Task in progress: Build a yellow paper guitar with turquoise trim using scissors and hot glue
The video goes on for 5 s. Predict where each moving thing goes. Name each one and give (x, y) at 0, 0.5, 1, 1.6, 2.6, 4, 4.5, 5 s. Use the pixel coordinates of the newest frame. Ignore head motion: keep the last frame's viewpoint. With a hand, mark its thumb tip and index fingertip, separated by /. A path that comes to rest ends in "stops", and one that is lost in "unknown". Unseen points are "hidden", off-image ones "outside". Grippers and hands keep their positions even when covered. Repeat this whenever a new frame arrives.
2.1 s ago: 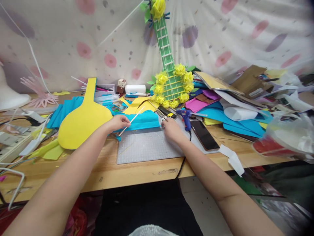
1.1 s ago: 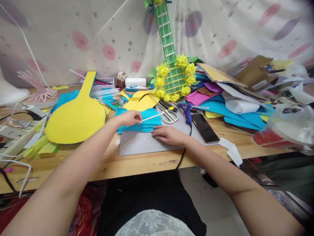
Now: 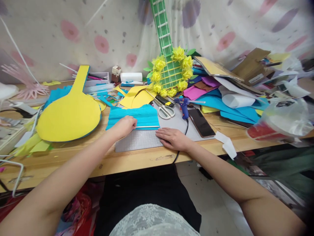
left hand: (133, 126)/(134, 129) (134, 127)/(135, 130) (134, 128)/(135, 130) (134, 128)/(136, 130) (123, 130)/(122, 131) (138, 129)/(141, 126) (144, 128)/(145, 129) (144, 127)/(145, 129)
right hand: (162, 141)/(155, 136) (163, 140)/(156, 138) (162, 127)/(159, 127) (157, 127)/(158, 127) (155, 128)/(156, 128) (155, 127)/(156, 127) stops

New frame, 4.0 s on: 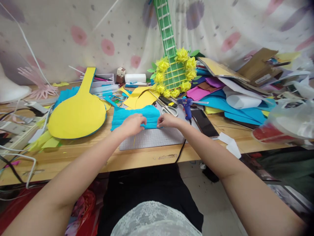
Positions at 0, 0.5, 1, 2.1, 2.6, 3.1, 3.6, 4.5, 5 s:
turquoise paper sheet with wavy edge: (137, 116) (136, 116) (137, 116) (137, 117) (137, 117) (137, 116) (136, 117) (127, 98) (126, 102)
left hand: (141, 128)/(144, 125) (147, 127)/(148, 128) (147, 127)/(148, 128) (139, 128)/(140, 128) (139, 127)/(142, 128) (139, 126)/(141, 129) (139, 128)/(141, 128) (138, 109)/(135, 113) (130, 110)/(128, 113)
right hand: (158, 127)/(159, 127) (158, 127)/(159, 127) (158, 125)/(157, 126) (157, 126)/(157, 123) (163, 119)/(160, 116) (159, 126)/(158, 123) (154, 126)/(154, 127) (143, 116)/(145, 117) (143, 107)/(149, 101)

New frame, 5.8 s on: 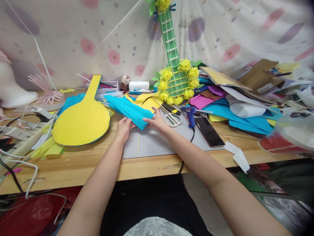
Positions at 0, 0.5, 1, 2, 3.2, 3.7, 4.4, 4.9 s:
thin white stick: hidden (128, 116) (126, 116) (128, 116) (136, 121) (140, 121) (136, 121) (136, 121)
turquoise paper sheet with wavy edge: (130, 109) (127, 110) (124, 111) (127, 112) (136, 116) stops
blue hot glue gun: (190, 113) (190, 113) (190, 113) (190, 113) (191, 112) (182, 107) (171, 119) (171, 120)
right hand: (144, 119)/(151, 108) (142, 117)/(148, 102) (141, 122)/(148, 106) (144, 123)/(147, 109) (185, 115)/(190, 115) (179, 109)/(177, 113) (168, 124)/(172, 128) (167, 125)/(170, 129)

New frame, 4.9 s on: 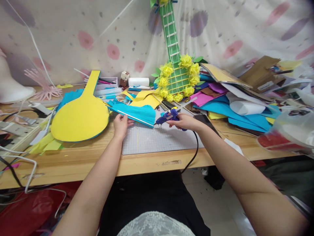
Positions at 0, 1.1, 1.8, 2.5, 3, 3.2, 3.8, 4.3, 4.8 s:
blue hot glue gun: (170, 116) (165, 116) (162, 116) (155, 112) (149, 109) (149, 109) (142, 107) (136, 103) (131, 101)
right hand: (166, 122)/(170, 126) (161, 121)/(169, 126) (159, 121)/(167, 125) (152, 119)/(159, 121) (147, 116)/(153, 117) (146, 116)/(151, 117) (141, 113)/(145, 113) (135, 111)/(139, 110) (129, 108)/(134, 107)

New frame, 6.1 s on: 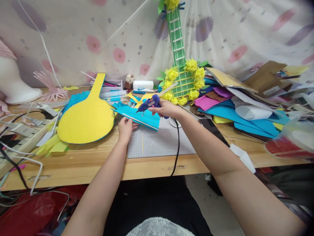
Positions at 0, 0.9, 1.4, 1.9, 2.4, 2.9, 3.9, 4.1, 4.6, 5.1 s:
turquoise paper sheet with wavy edge: (138, 117) (139, 115) (140, 116) (140, 116) (141, 116) (141, 117) (138, 116) (138, 115) (135, 111) (136, 112)
blue hot glue gun: (152, 102) (194, 111) (197, 113) stops
left hand: (133, 118)/(132, 120) (133, 118)/(131, 119) (134, 117)/(133, 119) (132, 118)/(132, 119) (136, 119)/(136, 121) (135, 118)/(134, 120) (147, 123)/(141, 121) (146, 122)/(141, 121) (144, 117)/(140, 116) (147, 118)/(142, 116)
right hand: (148, 110)/(153, 113) (189, 113)/(193, 112) (179, 122)/(186, 124) (158, 119)/(162, 119) (158, 116)/(162, 119) (158, 118)/(161, 120) (150, 126)/(156, 120) (150, 126)/(155, 120) (150, 124)/(157, 115) (152, 122)/(157, 117)

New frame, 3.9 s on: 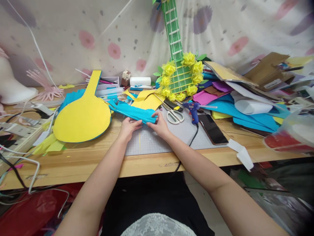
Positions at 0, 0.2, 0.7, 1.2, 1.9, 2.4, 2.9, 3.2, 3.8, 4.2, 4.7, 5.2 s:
left hand: (143, 120)/(138, 119) (142, 119)/(138, 118) (140, 115)/(136, 113) (143, 115)/(139, 114) (140, 114)/(138, 115) (137, 113)/(137, 115) (134, 114)/(133, 115) (134, 113)/(133, 114) (130, 113)/(130, 113) (129, 112)/(129, 113) stops
right hand: (147, 123)/(152, 117) (147, 123)/(152, 117) (146, 121)/(153, 112) (149, 119)/(153, 114) (149, 121)/(153, 115) (150, 121)/(154, 113) (152, 119)/(157, 112) (151, 119)/(157, 112) (153, 119)/(158, 113) (154, 119)/(160, 112) stops

